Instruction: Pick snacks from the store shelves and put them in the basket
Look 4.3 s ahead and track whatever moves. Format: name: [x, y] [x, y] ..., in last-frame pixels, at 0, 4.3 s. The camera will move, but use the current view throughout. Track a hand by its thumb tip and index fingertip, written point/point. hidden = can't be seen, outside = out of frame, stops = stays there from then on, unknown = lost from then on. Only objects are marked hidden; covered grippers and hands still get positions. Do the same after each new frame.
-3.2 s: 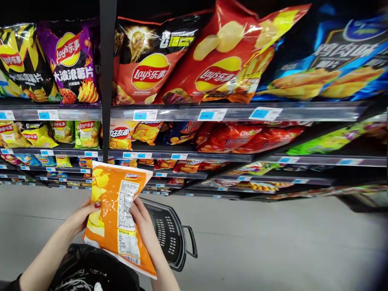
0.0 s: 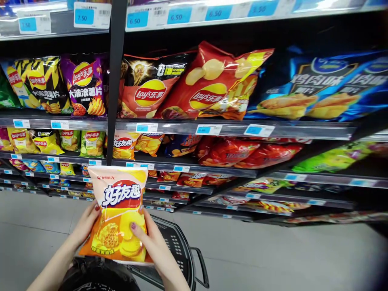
orange chip bag: [118, 214] [157, 232]
orange chip bag: [149, 144] [178, 167]
left hand: [99, 207]/[106, 204] [146, 212]/[146, 202]
right hand: [130, 222]/[128, 205] [173, 178]/[180, 176]

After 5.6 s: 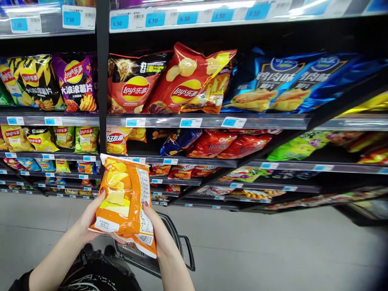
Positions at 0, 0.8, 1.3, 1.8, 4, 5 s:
orange chip bag: [124, 204] [127, 200] [109, 199] [116, 205] hidden [128, 231]
left hand: [107, 191]/[122, 193] [119, 217]/[109, 187] [97, 212]/[105, 203] [104, 195]/[117, 195] unknown
right hand: [141, 202]/[129, 196] [136, 210]/[135, 197] [129, 225]/[122, 214] [129, 201]/[125, 192] unknown

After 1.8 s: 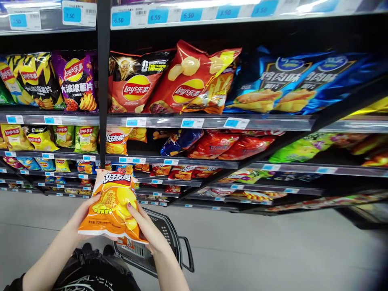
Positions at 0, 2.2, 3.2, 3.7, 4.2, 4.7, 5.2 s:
orange chip bag: [115, 206] hidden [127, 232] stops
orange chip bag: [116, 140] [116, 140] [116, 140] [119, 144] [147, 155] [131, 185] [130, 185]

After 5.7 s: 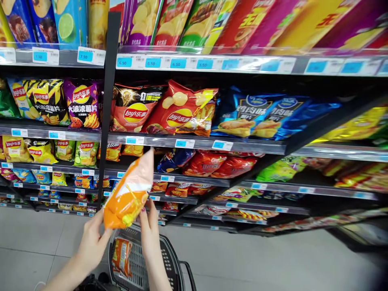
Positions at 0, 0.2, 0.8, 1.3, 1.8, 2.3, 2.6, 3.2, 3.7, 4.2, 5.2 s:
orange chip bag: [129, 192] [146, 211] [131, 213] [124, 220] [133, 204] [119, 193] [112, 199] [121, 210] [122, 220] [111, 224] [120, 201]
left hand: [111, 223]/[115, 211] [113, 233]/[127, 225] [118, 222]/[120, 209] [114, 210]/[119, 211] [117, 217]/[118, 204] [115, 232]/[113, 198] [108, 213]/[104, 194] [110, 205]/[113, 199] [95, 228]/[109, 212] unknown
right hand: [147, 208]/[145, 196] [158, 221]/[147, 200] [146, 215]/[140, 207] [136, 213]/[134, 207] [142, 219]/[145, 198] [114, 230]/[128, 208] [133, 224]/[129, 211] [129, 207]/[128, 200] [139, 233]/[134, 204] [125, 207]/[125, 214] [130, 219]/[127, 203]

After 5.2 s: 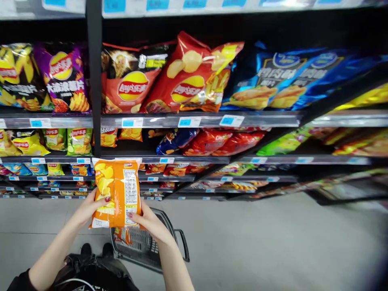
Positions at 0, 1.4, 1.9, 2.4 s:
orange chip bag: [117, 192] [142, 193] hidden hidden
orange chip bag: [109, 137] [109, 137] [111, 142] [140, 171]
right hand: [128, 212]/[125, 193] [148, 173]/[146, 175] [112, 131]/[113, 132] [142, 165]/[143, 165]

